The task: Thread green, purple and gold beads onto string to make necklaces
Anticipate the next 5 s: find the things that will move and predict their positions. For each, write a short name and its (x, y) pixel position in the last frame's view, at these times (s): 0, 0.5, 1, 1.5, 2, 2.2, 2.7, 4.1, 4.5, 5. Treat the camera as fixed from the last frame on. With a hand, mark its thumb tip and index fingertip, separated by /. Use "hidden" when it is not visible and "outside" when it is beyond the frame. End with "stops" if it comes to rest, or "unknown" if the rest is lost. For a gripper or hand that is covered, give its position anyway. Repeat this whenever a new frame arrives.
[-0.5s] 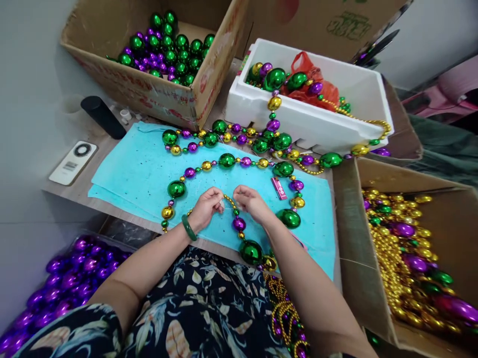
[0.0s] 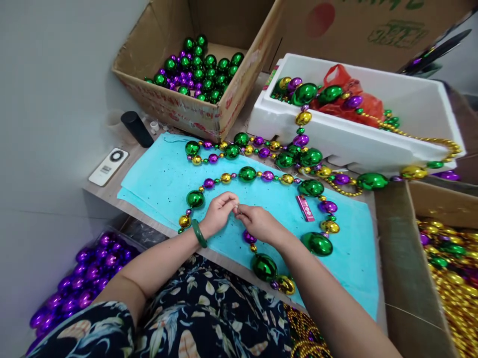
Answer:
left hand: (240, 201)/(239, 206) (197, 197)/(198, 174) (242, 210)/(242, 214) (238, 197)/(235, 206) (236, 201)/(232, 211) (233, 200)/(232, 209) (241, 211)/(242, 216) (237, 220)/(238, 229) (244, 220)/(240, 225) (247, 223)/(242, 225)
right hand: (239, 214)/(235, 218) (249, 210)/(252, 216) (241, 210)/(245, 216) (248, 200)/(251, 198) (247, 201)/(249, 199) (254, 194)/(257, 192) (250, 196)/(252, 193) (240, 202)/(249, 209) (246, 198)/(252, 208) (216, 245)/(216, 247)

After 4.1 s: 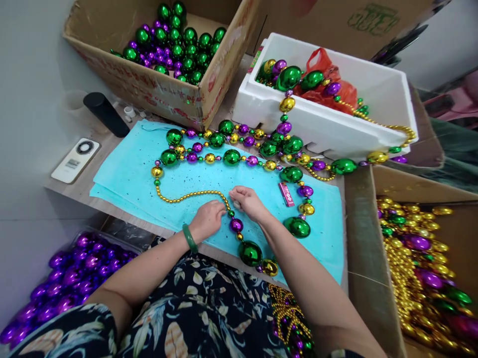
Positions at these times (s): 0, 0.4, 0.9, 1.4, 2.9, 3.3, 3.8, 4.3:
left hand: (223, 211)/(224, 219) (230, 210)/(226, 215) (233, 213)/(228, 216) (228, 211)/(226, 215) (234, 215)/(231, 218) (232, 213)/(230, 216) (230, 210)/(229, 215) (227, 213)/(226, 219)
right hand: (226, 192)/(235, 199) (231, 188)/(237, 198) (203, 237)/(203, 239) (238, 210)/(243, 215) (206, 236)/(207, 237) (243, 208)/(241, 210) (238, 211)/(239, 212) (235, 199)/(242, 201)

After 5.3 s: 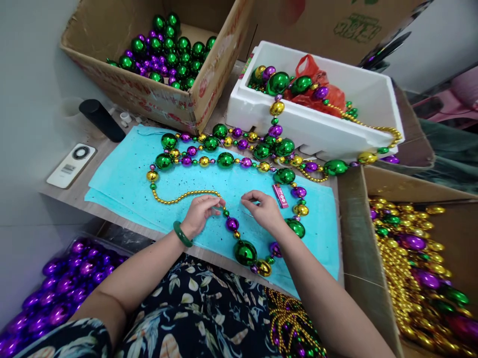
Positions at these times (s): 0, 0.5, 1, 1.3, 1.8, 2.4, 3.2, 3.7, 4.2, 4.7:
left hand: (220, 200)/(219, 207) (232, 201)/(232, 190) (230, 198)/(230, 199) (229, 200)/(229, 200) (229, 200)/(234, 196) (219, 207)/(221, 213) (230, 194)/(227, 197) (232, 199)/(234, 196) (233, 203)/(237, 204) (234, 200)/(234, 203)
right hand: (242, 200)/(243, 202) (235, 195)/(231, 198) (231, 197)/(228, 195) (232, 208)/(229, 210) (228, 202)/(225, 202) (249, 205)/(251, 207) (233, 192)/(237, 195) (247, 193)/(249, 197) (235, 182)/(234, 185) (235, 204)/(234, 207)

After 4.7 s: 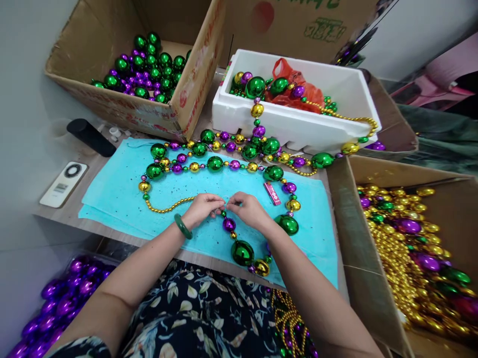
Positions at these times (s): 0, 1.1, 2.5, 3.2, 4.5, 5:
green, purple and gold bead necklace: (229, 225) (228, 222) (231, 228) (252, 224) (233, 220) (235, 221)
pink thread snips: hidden hidden hidden hidden (264, 207) (337, 205)
left hand: (225, 202)/(226, 205) (221, 203)/(229, 197) (223, 196)/(219, 201) (251, 207)/(247, 208) (240, 202)/(234, 203) (244, 204)/(236, 204)
right hand: (227, 206)/(227, 209) (222, 204)/(219, 204) (223, 197)/(227, 199) (260, 188)/(261, 191) (262, 210)/(257, 216) (338, 211)/(315, 208)

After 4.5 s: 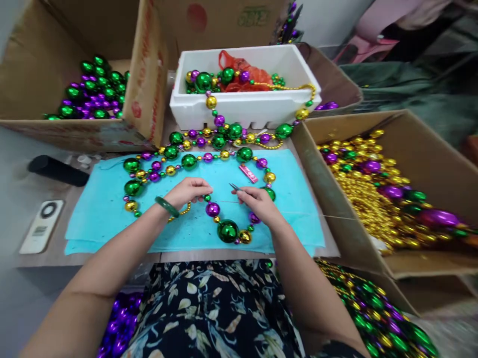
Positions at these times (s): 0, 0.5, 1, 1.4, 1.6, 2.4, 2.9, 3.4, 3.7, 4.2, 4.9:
pink thread snips: (238, 189) (280, 166) (219, 190) (220, 184) (219, 182) (214, 196) (217, 198) (232, 192) (295, 210) (292, 212) (289, 215)
pink lighter: (249, 173) (249, 173) (249, 173) (249, 173) (249, 173) (249, 173) (249, 173) (249, 173) (249, 173) (245, 170) (223, 186)
left hand: (214, 191)/(210, 193) (218, 191)/(213, 193) (214, 196)/(211, 197) (210, 199)/(208, 199) (209, 196)/(207, 199) (211, 185)/(212, 188) (213, 187)/(214, 190) (218, 191)/(218, 196) (210, 205)/(218, 192) (209, 200)/(213, 191) (207, 197)/(204, 193)
right hand: (236, 192)/(235, 199) (281, 171)/(269, 174) (212, 202)/(208, 193) (211, 192)/(211, 193) (210, 187)/(210, 188) (213, 196)/(208, 198) (215, 198)/(213, 200) (229, 192)/(227, 198) (279, 209)/(280, 213) (245, 172)/(249, 170) (221, 178)/(219, 192)

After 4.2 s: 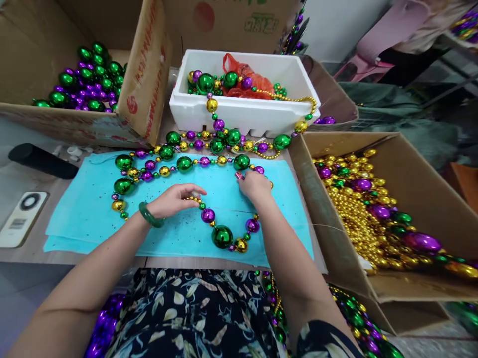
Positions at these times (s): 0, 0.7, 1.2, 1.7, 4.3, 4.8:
pink lighter: (240, 176) (216, 192) (212, 197) (209, 198) (228, 188) (228, 188)
left hand: (200, 205)/(205, 196) (198, 203)/(196, 198) (198, 203)/(195, 197) (198, 204)/(196, 196) (256, 248)/(255, 248) (214, 161)/(215, 161)
right hand: (240, 179)/(244, 177) (214, 185)/(211, 197) (205, 189)/(210, 202) (204, 192)/(210, 202) unknown

